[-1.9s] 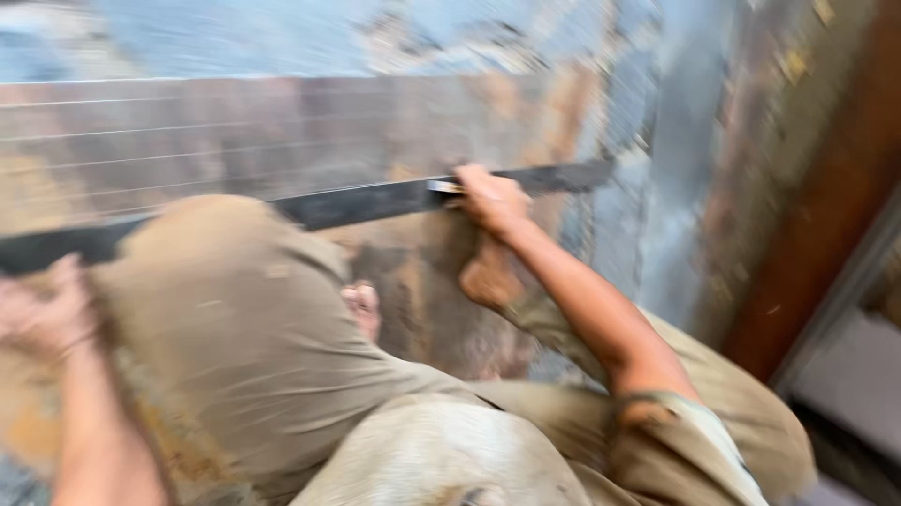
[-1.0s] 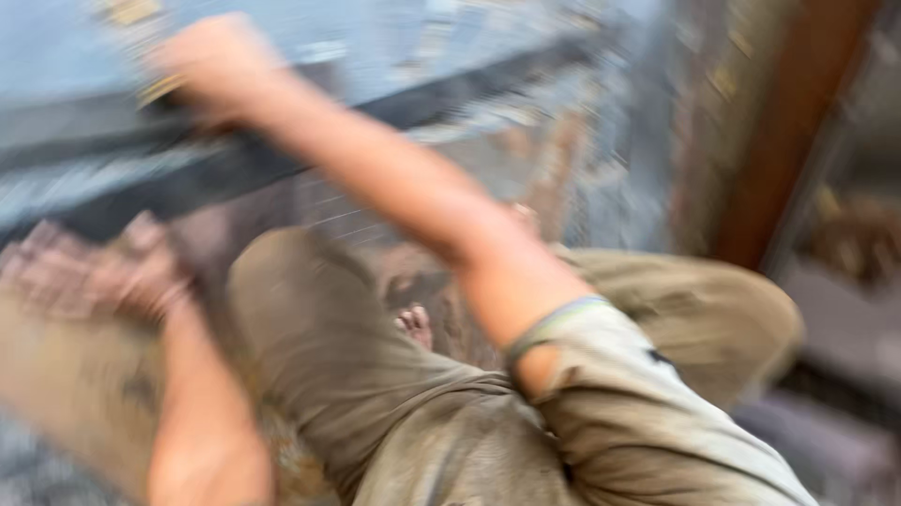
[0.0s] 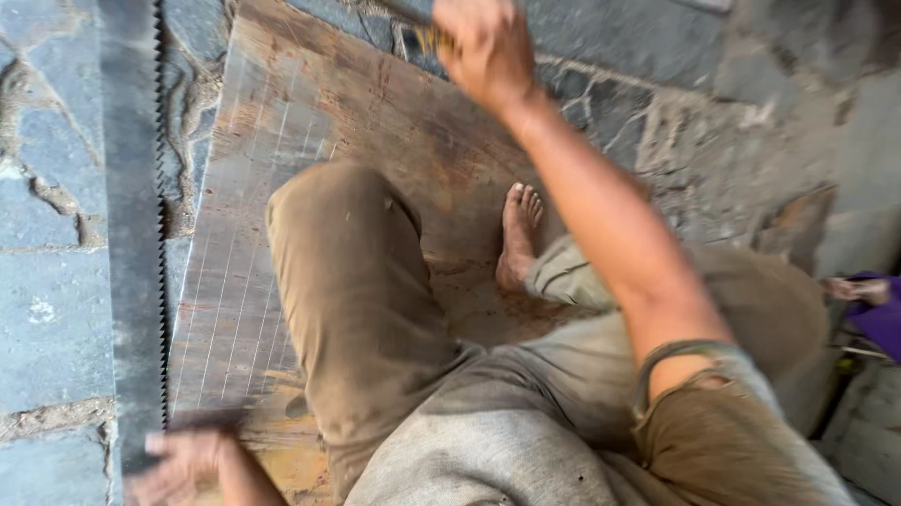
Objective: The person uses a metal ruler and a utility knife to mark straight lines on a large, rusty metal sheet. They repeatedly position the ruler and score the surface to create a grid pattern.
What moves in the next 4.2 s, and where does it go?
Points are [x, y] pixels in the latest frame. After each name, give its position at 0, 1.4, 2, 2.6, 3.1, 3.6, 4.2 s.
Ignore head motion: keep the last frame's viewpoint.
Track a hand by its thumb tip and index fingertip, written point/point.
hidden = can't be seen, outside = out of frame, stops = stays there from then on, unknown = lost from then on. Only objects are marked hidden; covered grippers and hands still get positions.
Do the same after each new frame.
long steel ruler: [398, 11] [376, 134] [382, 131] [373, 115] [351, 100] [362, 113] [375, 116]
yellow and black utility knife: [434, 38] [452, 173] [455, 155] [456, 145] stops
left hand: [150, 413]/[99, 468] [272, 114]/[233, 85] [259, 123]/[215, 98] [289, 103]/[246, 66] [301, 94]/[255, 51] [286, 109]/[244, 67] [286, 104]/[249, 63]
right hand: [450, 51]/[461, 52] [450, 183]/[456, 143] [454, 161]/[460, 123] stops

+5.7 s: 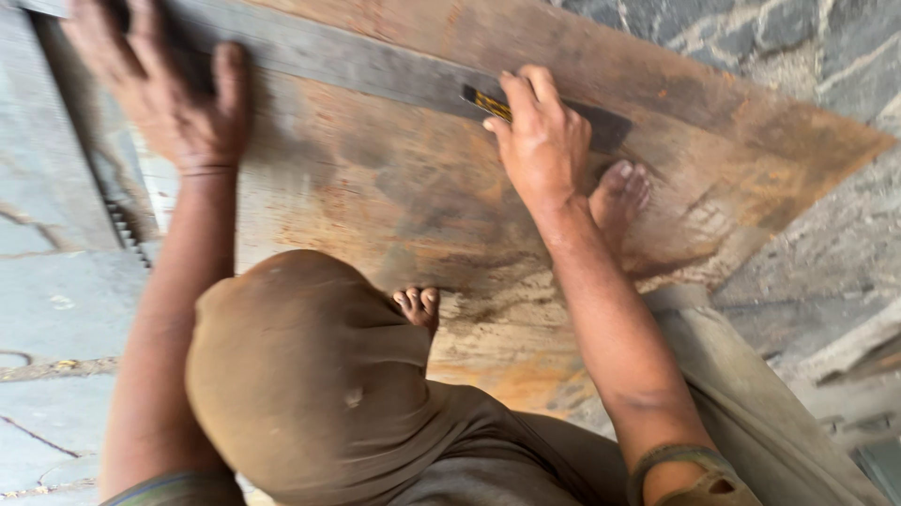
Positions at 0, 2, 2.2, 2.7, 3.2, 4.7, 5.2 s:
long steel ruler: [338, 59] [263, 59] [271, 47] [311, 58] [336, 95] [331, 84] [336, 85]
yellow and black utility knife: [496, 107] hidden hidden hidden [493, 140] [490, 133] [490, 131]
left hand: [233, 53]/outside [243, 61]/outside [236, 57]/outside [238, 52]/outside [244, 100]/[161, 37] [249, 75]/[150, 13] [247, 80]/[157, 21]
right hand: [488, 126]/[508, 79] outside [404, 63]/[331, 30] [535, 97]/[480, 65] [476, 160]/[499, 110] [476, 149]/[495, 101] [479, 149]/[497, 101]

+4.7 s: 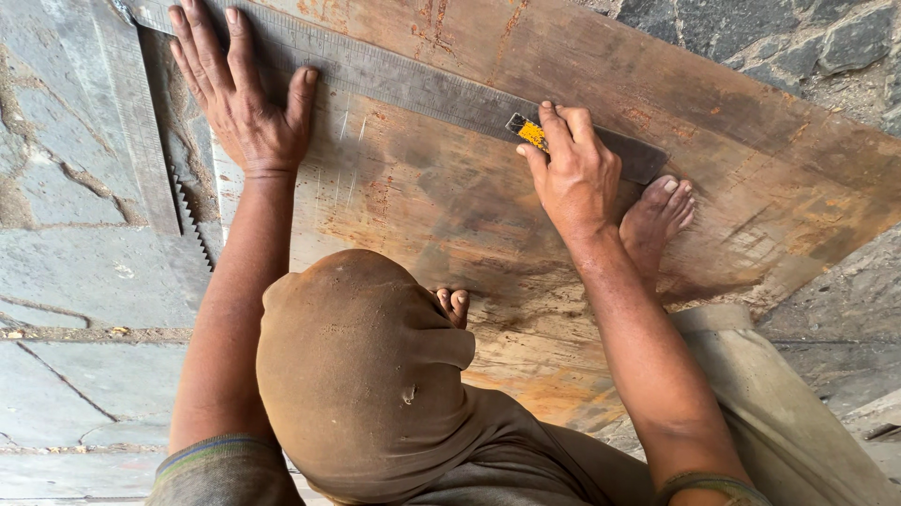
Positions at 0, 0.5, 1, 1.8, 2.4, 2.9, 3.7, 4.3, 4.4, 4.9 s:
long steel ruler: [387, 80] [391, 81] [413, 89] [421, 94] [404, 83] [389, 80] [371, 76] [333, 64] [331, 68] [349, 74]
yellow and black utility knife: [536, 136] [537, 135] [537, 135] [532, 132] [533, 134] [531, 134] [533, 130] outside outside [382, 43]
left hand: [312, 68]/[230, 7] [309, 73]/[236, 15] [297, 81]/[224, 18] [271, 89]/[240, 81] [295, 79]/[221, 21] [310, 73]/[230, 16] [312, 72]/[238, 16] [311, 81]/[248, 25] [310, 83]/[248, 25] [295, 90]/[240, 30]
right hand: [521, 152]/[544, 105] [523, 152]/[547, 105] [526, 150]/[551, 104] [525, 144]/[553, 103] [522, 145]/[549, 102] [519, 147]/[542, 103] [518, 145]/[538, 103] [265, 6]/outside [250, 5]/outside [506, 97]/[443, 63]

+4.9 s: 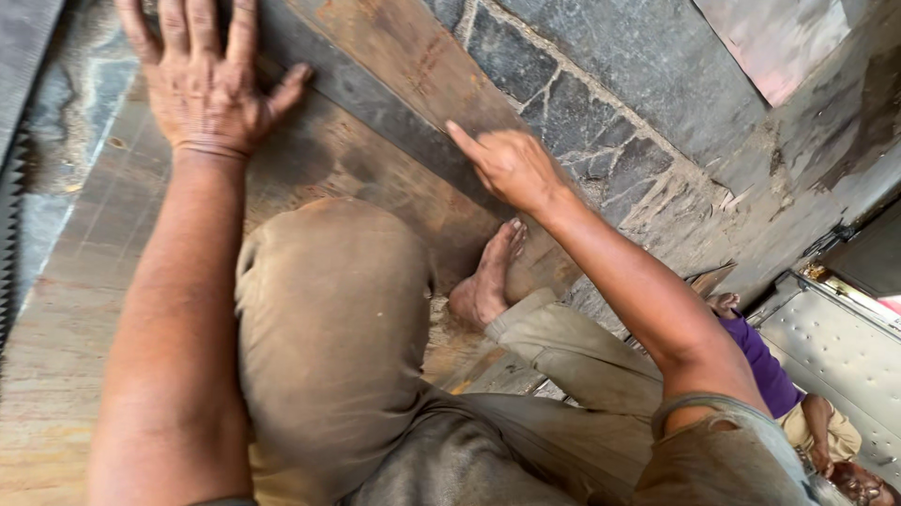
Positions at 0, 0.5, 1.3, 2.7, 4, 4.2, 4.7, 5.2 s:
long steel ruler: [352, 87] [362, 97] [320, 88] [136, 180] [167, 144] [161, 140] [160, 155] [159, 166]
yellow and black utility knife: [397, 77] [487, 146] [399, 114] hidden [469, 52] [352, 101] [237, 120] hidden
left hand: [290, 81]/outside [307, 71]/outside [187, 265]/[165, 250] [120, 356]/[74, 346] [127, 268]/[80, 238] [123, 269]/[79, 242] [123, 242]/[133, 241] [128, 273]/[78, 253]
right hand: [469, 148]/[438, 109] [493, 160]/[483, 130] [373, 153]/[407, 106] unknown

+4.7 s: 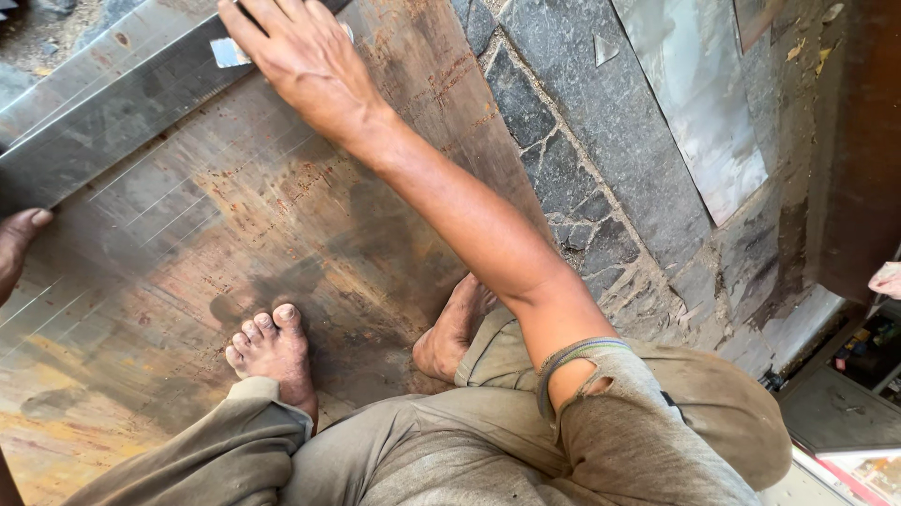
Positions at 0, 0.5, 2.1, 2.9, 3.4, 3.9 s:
long steel ruler: [148, 101] [144, 108] [144, 117] [156, 103] [138, 115] [132, 127]
yellow and black utility knife: [260, 45] hidden [246, 66] [272, 84] [288, 96] [276, 89]
left hand: [49, 208]/[61, 213] [46, 214]/outside [65, 237]/[35, 200] [56, 221]/outside [54, 217]/outside [53, 216]/[0, 171]
right hand: [256, 45]/outside [309, 22]/outside [246, 32]/[211, 1] outside [274, 113]/[265, 91] [271, 95]/[265, 87]

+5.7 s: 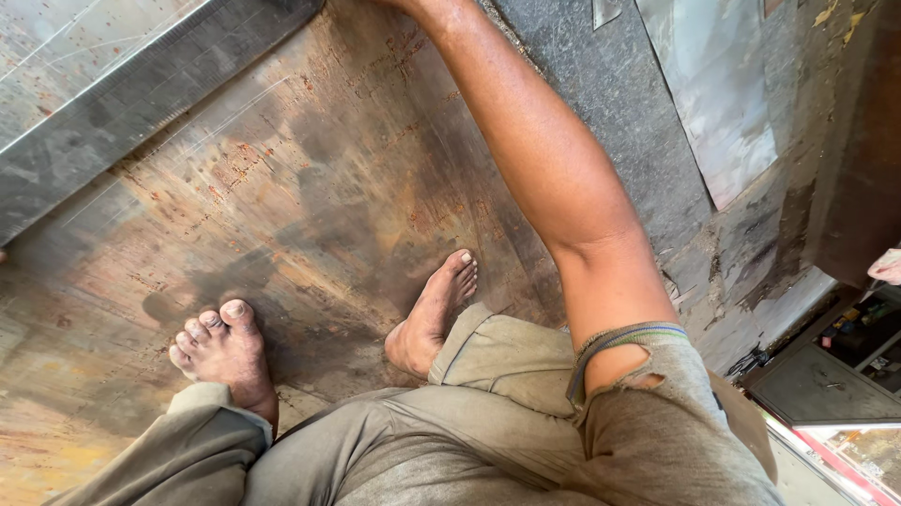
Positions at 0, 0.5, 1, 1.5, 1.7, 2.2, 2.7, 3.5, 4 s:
yellow and black utility knife: hidden hidden hidden [296, 95] [292, 87] [288, 80] [287, 81] [290, 87] [286, 78]

